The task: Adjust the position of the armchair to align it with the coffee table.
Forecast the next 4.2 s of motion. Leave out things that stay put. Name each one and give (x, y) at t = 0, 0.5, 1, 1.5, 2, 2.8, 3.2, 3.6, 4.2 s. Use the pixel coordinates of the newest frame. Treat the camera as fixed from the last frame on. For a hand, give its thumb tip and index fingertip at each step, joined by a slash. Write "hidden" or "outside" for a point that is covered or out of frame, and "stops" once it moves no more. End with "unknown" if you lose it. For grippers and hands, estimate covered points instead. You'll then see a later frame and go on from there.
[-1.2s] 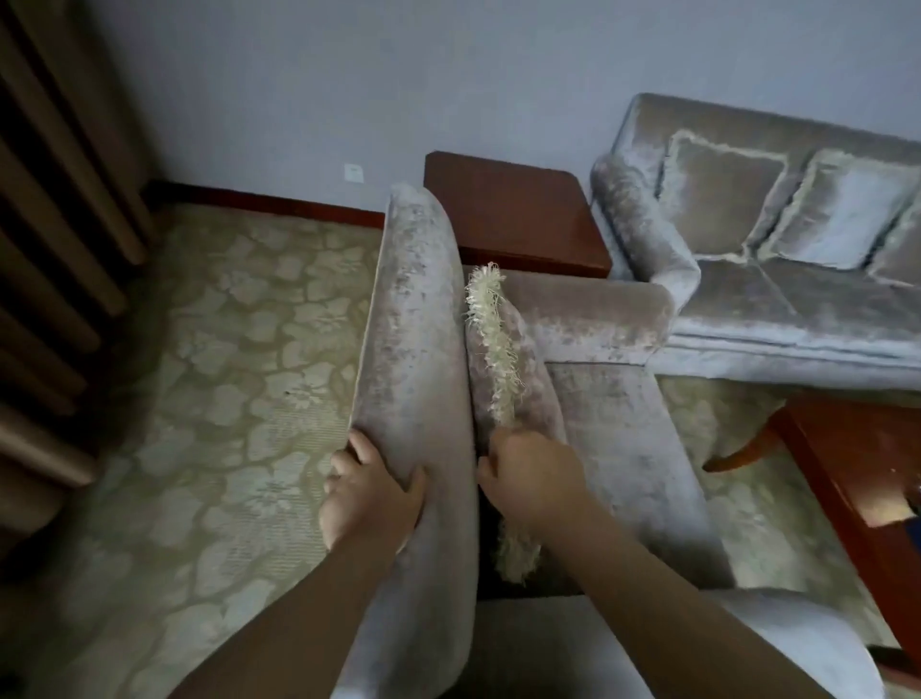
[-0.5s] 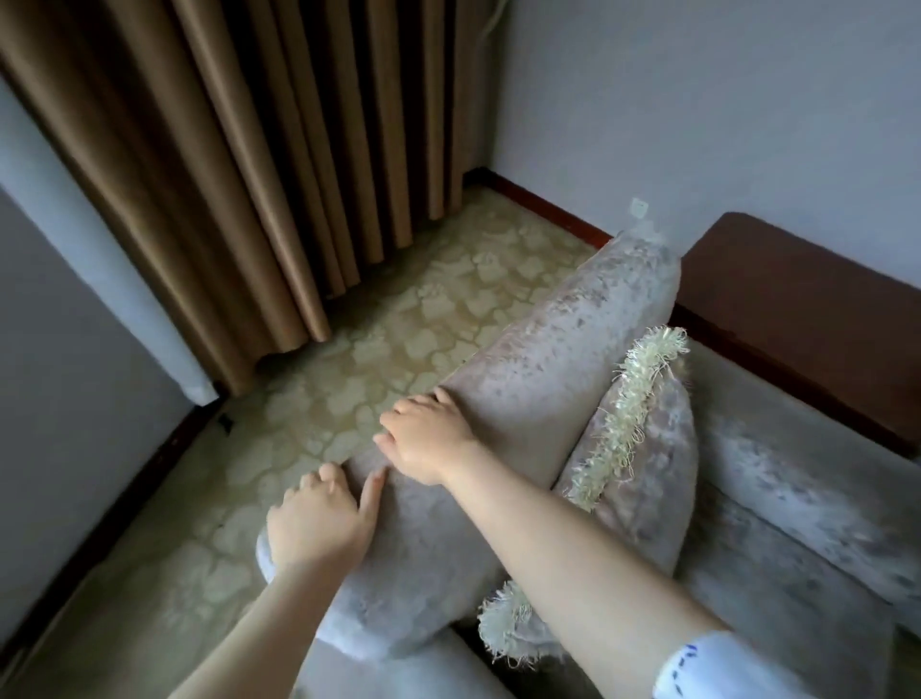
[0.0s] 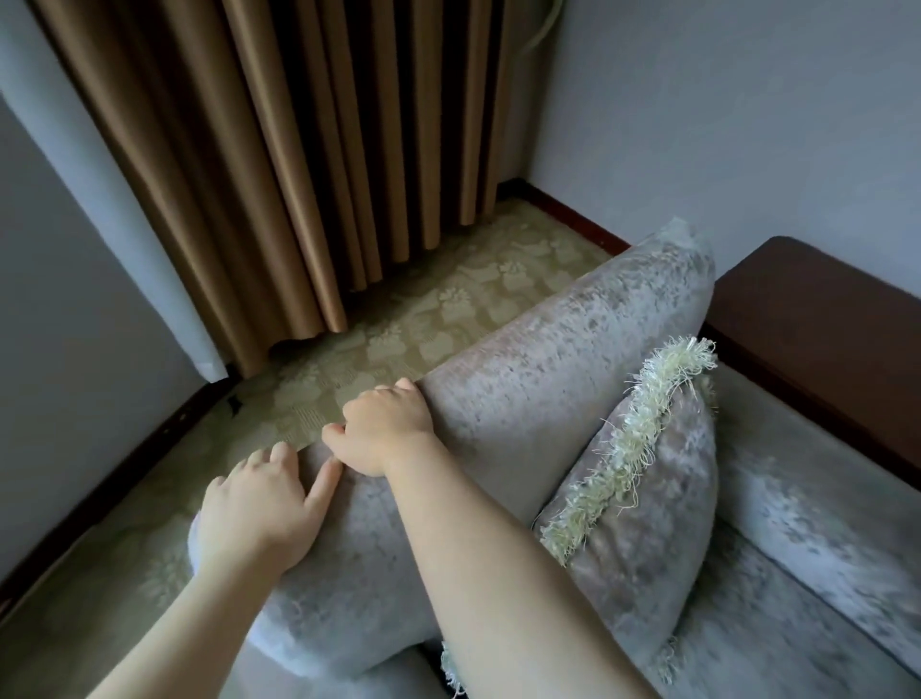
grey velvet armchair: (633, 533) (622, 528) (632, 610) stops
left hand: (334, 454)/(294, 477) (337, 479)/(293, 509) (265, 441)/(272, 411) (340, 300)/(359, 282) (452, 253)/(459, 246) (597, 235)/(619, 232) (683, 244)/(680, 250) (689, 243)/(695, 263) (697, 257)/(705, 273)
right hand: (330, 416)/(358, 425) (323, 423)/(354, 434) (418, 360)/(503, 340) (422, 357)/(498, 340) (425, 366)/(502, 341) (580, 269)/(630, 288) (695, 242)/(699, 259) (704, 250)/(689, 265) (661, 266)/(661, 298)

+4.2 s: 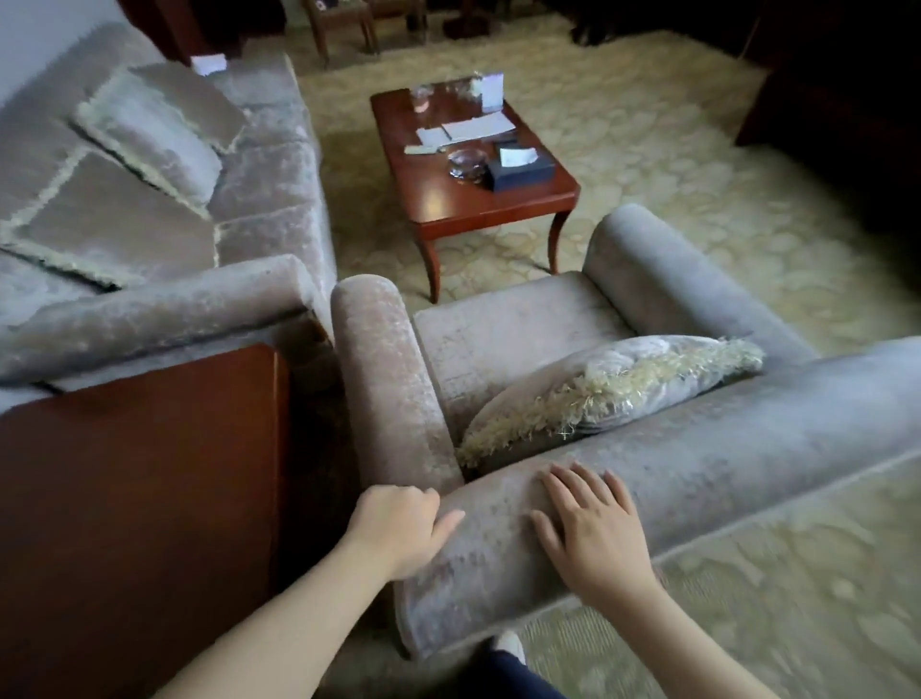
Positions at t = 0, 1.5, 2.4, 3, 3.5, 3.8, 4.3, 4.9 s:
grey velvet armchair: (576, 404) (580, 392) (564, 394) (555, 411) stops
left hand: (465, 508)/(428, 514) (564, 626)/(572, 591) (541, 636)/(544, 600) (672, 557)/(658, 439) (790, 503)/(733, 402) (907, 441)/(845, 372) outside/(868, 343) outside/(888, 351)
right hand: (534, 511)/(545, 480) (480, 538)/(489, 611) (441, 540)/(465, 613) (611, 660)/(681, 656) (811, 579)/(848, 563) outside outside outside/(917, 212)

